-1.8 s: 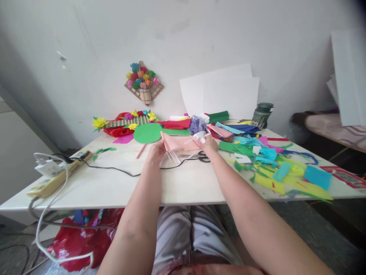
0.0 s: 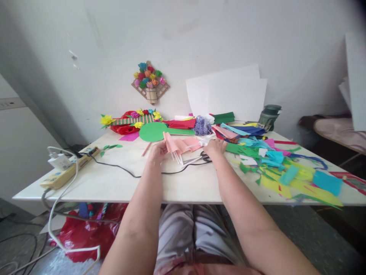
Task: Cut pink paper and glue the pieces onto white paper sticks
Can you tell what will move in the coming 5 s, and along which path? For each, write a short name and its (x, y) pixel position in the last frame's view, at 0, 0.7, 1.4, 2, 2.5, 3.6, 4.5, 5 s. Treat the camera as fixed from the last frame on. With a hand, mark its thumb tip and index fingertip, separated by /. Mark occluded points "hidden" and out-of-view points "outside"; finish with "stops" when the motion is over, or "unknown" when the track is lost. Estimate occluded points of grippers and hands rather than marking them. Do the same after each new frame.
left hand: (167, 142)/(166, 143) (170, 143)/(170, 142) (169, 140)/(169, 139) (173, 141)/(173, 140) (174, 141)/(174, 140) (174, 140)/(174, 141) (173, 141)/(173, 141) (164, 140)/(165, 141)
right hand: (205, 146)/(211, 143) (184, 146)/(182, 146) (175, 155)/(175, 157) (183, 146)/(177, 146) (181, 142)/(178, 142) (177, 150)/(175, 142) (179, 147)/(179, 145) (179, 149)/(179, 146)

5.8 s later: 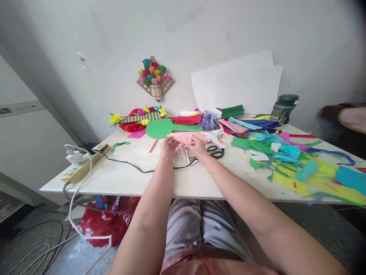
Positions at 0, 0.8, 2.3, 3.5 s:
right hand: (184, 146)/(184, 140) (182, 145)/(183, 140) (187, 137)/(185, 139) (182, 145)/(184, 145)

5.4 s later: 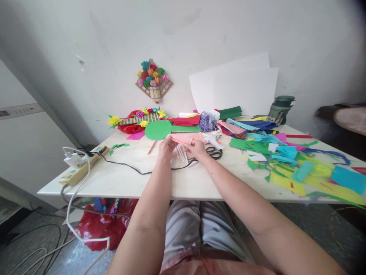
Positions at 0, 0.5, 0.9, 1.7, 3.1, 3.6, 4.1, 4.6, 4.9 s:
left hand: (171, 136)/(172, 137) (170, 136)/(170, 137) (171, 135)/(172, 137) (175, 136)/(174, 138) (181, 139)/(180, 140) (171, 136)/(170, 138) (181, 139)/(180, 140) stops

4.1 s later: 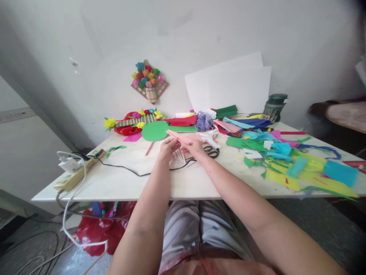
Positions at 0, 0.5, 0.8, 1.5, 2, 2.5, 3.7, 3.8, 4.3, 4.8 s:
black-handled scissors: (209, 151) (209, 151) (206, 153) (200, 151) (201, 147) (201, 146) (196, 149) (195, 149) (190, 148) (189, 148)
left hand: (178, 139)/(177, 140) (176, 139)/(176, 140) (176, 139)/(175, 140) (172, 137)/(171, 138) (169, 136)/(169, 138) (167, 137)/(166, 138) (164, 137)/(165, 138) (165, 137)/(166, 138) stops
right hand: (180, 144)/(181, 145) (198, 146)/(199, 146) (207, 151)/(203, 150) (202, 149)/(196, 149) (201, 145)/(198, 144) (204, 149)/(195, 147) (192, 153)/(188, 150) (190, 153)/(188, 150) (187, 152)/(186, 151) (186, 152)/(186, 152)

